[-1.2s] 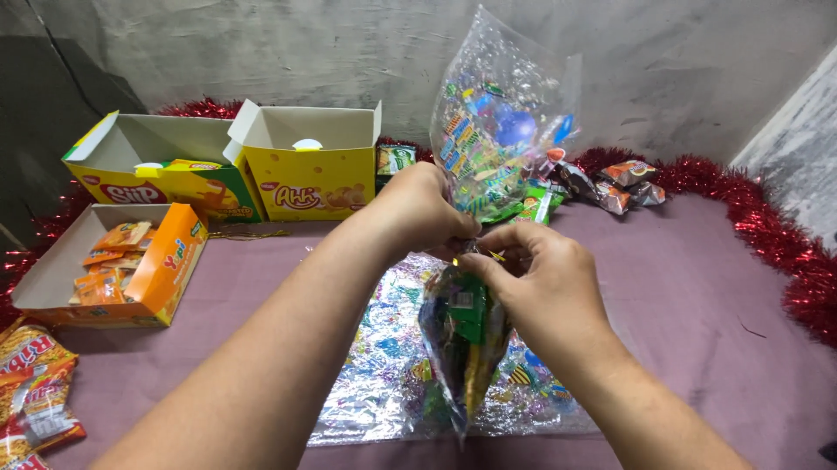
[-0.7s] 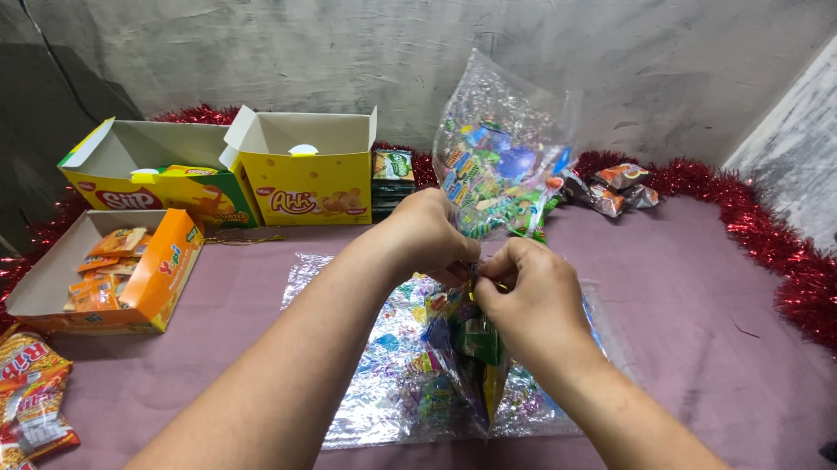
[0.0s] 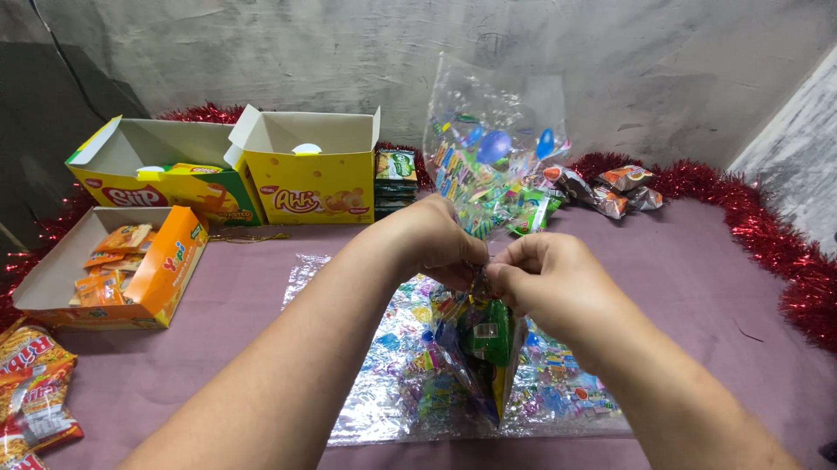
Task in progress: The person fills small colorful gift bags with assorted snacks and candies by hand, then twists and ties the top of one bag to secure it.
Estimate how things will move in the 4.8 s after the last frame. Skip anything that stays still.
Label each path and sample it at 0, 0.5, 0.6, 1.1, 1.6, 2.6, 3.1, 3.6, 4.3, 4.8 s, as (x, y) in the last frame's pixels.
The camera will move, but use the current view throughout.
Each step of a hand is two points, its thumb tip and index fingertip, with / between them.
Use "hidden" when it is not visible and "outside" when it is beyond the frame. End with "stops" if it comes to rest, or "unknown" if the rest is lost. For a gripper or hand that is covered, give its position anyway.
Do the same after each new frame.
gold twist tie: (480, 277) (485, 284) (485, 275) (520, 249) (538, 245) (501, 248) (510, 256) (514, 261) (513, 259) (506, 260)
left hand: (496, 262)/(459, 234) (495, 274)/(473, 246) (498, 273)/(473, 238) (539, 245)/(512, 257) (541, 247)/(523, 234) (486, 252)/(494, 237) (504, 247)/(469, 265) (525, 265)/(526, 229) (513, 260)/(488, 270) (511, 259)/(490, 274)
right hand: (500, 273)/(492, 278) (478, 301)/(489, 287) (478, 282)/(501, 285) (527, 242)/(526, 257) (542, 234)/(538, 251) (507, 244)/(515, 252) (517, 234)/(526, 245) (515, 253)/(519, 265) (523, 259)/(520, 281) (514, 271)/(510, 251)

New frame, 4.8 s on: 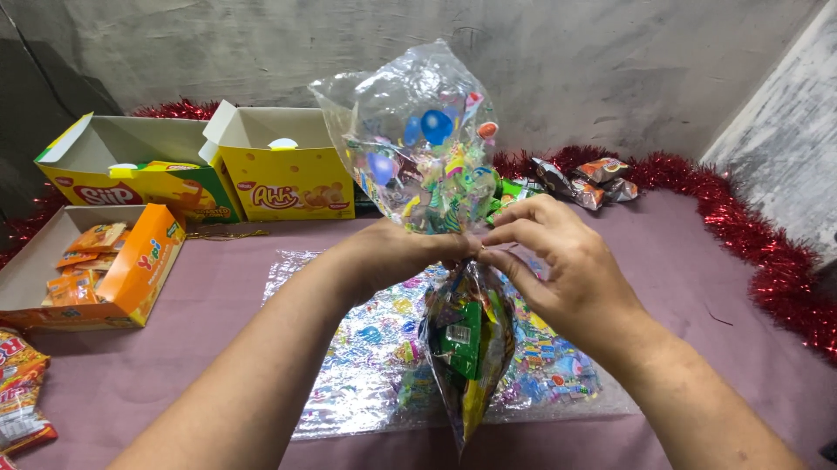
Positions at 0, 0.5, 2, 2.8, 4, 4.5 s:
colorful clear gift bag filled with snacks: (451, 232) (470, 228) (450, 224) (444, 228) (450, 226) (451, 216)
gold twist tie: (476, 248) (500, 237) (477, 241) (480, 235) (479, 242) (478, 228)
left hand: (479, 247)/(463, 263) (494, 245)/(503, 195) (473, 237)/(471, 253) (469, 232)/(471, 222) (475, 228)/(473, 204) (479, 218)/(462, 218)
right hand: (484, 258)/(480, 240) (504, 240)/(504, 249) (483, 249)/(483, 240) (483, 223)/(475, 244) (479, 237)/(483, 247) (473, 220)/(478, 251)

